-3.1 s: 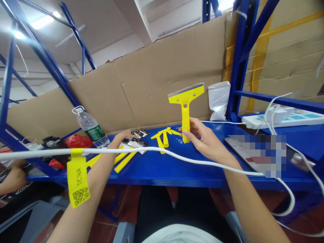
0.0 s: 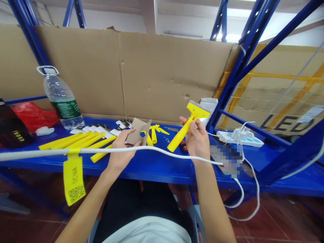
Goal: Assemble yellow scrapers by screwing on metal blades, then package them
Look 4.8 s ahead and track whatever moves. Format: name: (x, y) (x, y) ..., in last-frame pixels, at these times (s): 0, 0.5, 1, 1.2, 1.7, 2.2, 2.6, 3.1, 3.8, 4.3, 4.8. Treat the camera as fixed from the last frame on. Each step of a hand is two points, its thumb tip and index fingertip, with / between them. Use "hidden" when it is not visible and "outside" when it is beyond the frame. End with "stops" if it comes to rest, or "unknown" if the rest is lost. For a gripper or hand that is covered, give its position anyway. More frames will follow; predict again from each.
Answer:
assembled yellow scraper with blade: (187, 126) (174, 129) (172, 127) (169, 126) (165, 127) (155, 131) (151, 141) (146, 142) stops
printed cardboard packaging card: (139, 132) (144, 129) (147, 129) (146, 127) (144, 125) (163, 132) (157, 146) (151, 138) (151, 136) (152, 132) (154, 129)
left hand: (140, 140)/(136, 130) (139, 141)/(139, 130) (141, 140)/(139, 127) (140, 139)/(138, 125) (143, 142)/(139, 124) (161, 162)/(163, 135) (147, 147)/(150, 140) (154, 146)/(150, 149) (153, 144)/(152, 143) (155, 144)/(153, 141) (155, 147)/(151, 139)
right hand: (191, 120)/(191, 122) (178, 127)/(178, 124) (177, 128)/(186, 115) (174, 129)/(179, 123) (168, 138)/(173, 128) (166, 139)/(170, 127) (162, 143)/(165, 132) (161, 140)/(165, 127) (159, 140)/(163, 137) (159, 137)/(165, 138) (163, 133)/(168, 136)

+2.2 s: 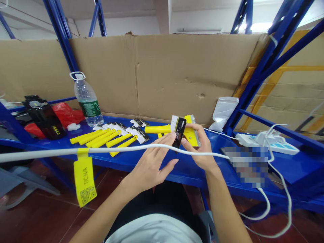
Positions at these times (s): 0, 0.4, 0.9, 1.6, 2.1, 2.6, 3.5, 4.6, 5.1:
assembled yellow scraper with blade: (170, 130) (165, 140) (161, 141) (162, 140) (162, 140) (162, 141) (161, 150) (159, 143) (158, 146)
printed cardboard packaging card: (178, 131) (171, 145) (165, 137) (165, 134) (166, 131) (168, 128) (164, 131) stops
left hand: (175, 161)/(179, 134) (161, 145)/(164, 139) (167, 144)/(163, 147) (166, 143)/(165, 142) (168, 143)/(166, 140) (169, 146)/(164, 138) (165, 143)/(171, 143) (160, 138)/(161, 142) (159, 137)/(162, 143)
right hand: (181, 139)/(184, 127) (177, 143)/(179, 131) (175, 139)/(179, 127) (172, 140)/(176, 137) (173, 136)/(178, 138) (177, 133)/(182, 136) (176, 135)/(181, 122) (175, 139)/(173, 139) (175, 137)/(177, 138)

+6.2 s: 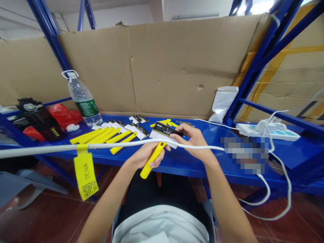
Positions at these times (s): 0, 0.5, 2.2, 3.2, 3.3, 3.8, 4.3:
assembled yellow scraper with blade: (158, 150) (156, 142) (129, 146) stops
printed cardboard packaging card: (166, 134) (165, 133) (139, 131) stops
metal scraper blade: hidden (184, 122) (184, 122) (184, 122) (184, 122) (184, 122) (193, 99)
left hand: (163, 142)/(167, 151) (162, 142)/(158, 139) unknown
right hand: (170, 134)/(175, 135) (170, 135)/(171, 132) (185, 134)/(182, 131) (184, 119)/(185, 118) (183, 124)/(184, 120) (182, 125)/(184, 123) (190, 96)/(192, 102)

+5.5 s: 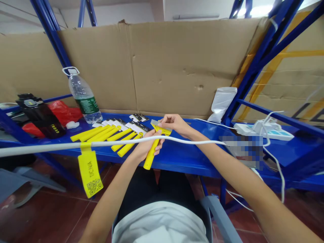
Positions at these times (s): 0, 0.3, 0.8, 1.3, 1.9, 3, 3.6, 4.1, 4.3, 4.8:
yellow plastic clamp plate: (175, 124) (175, 124) (175, 124) (175, 124) (178, 124) (177, 109) (177, 105) (170, 119) (163, 125) (162, 127)
right hand: (157, 126)/(163, 126) (157, 128)/(165, 129) (163, 113)/(161, 124) (175, 128)/(176, 127) (176, 127)/(178, 124) (176, 109)/(176, 109) (179, 101)/(181, 105) (165, 113)/(165, 115) (158, 122)/(159, 124) (156, 123)/(156, 125)

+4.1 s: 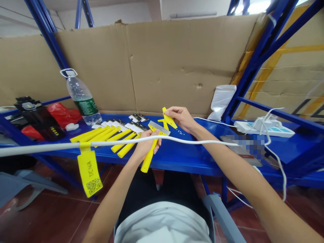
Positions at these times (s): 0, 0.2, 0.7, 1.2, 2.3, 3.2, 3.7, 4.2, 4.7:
yellow plastic clamp plate: (169, 118) (162, 125) (161, 127) (159, 128) (159, 128) (161, 129) stops
left hand: (161, 129)/(159, 140) (162, 130)/(159, 139) (164, 131)/(159, 136) (163, 129)/(159, 135) (160, 126)/(158, 134) (162, 129)/(159, 135) (162, 130)/(161, 135) stops
right hand: (164, 113)/(164, 114) (157, 122)/(158, 123) (155, 123)/(156, 125) (155, 125)/(154, 126) (157, 124)/(157, 120) (157, 125)/(155, 123) stops

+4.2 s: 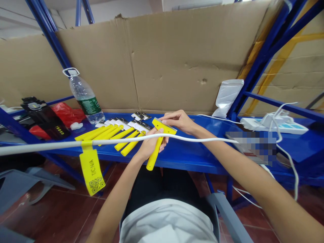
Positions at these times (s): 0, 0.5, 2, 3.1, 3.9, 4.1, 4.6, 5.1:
yellow plastic clamp plate: (165, 126) (165, 127) (158, 122) (159, 123) (160, 124) (157, 124) (152, 123) (153, 124)
left hand: (165, 128)/(165, 133) (166, 129)/(166, 133) (160, 123)/(158, 133) (160, 124)/(160, 136) (162, 125)/(160, 134) (160, 124)/(157, 133) (159, 122)/(156, 130) (159, 123)/(157, 129)
right hand: (162, 123)/(158, 121) (162, 123)/(158, 121) (189, 134)/(189, 132) (186, 136)/(188, 133) (179, 111)/(177, 111) (167, 117)/(165, 118) (161, 128)/(159, 130) (158, 126)/(161, 127)

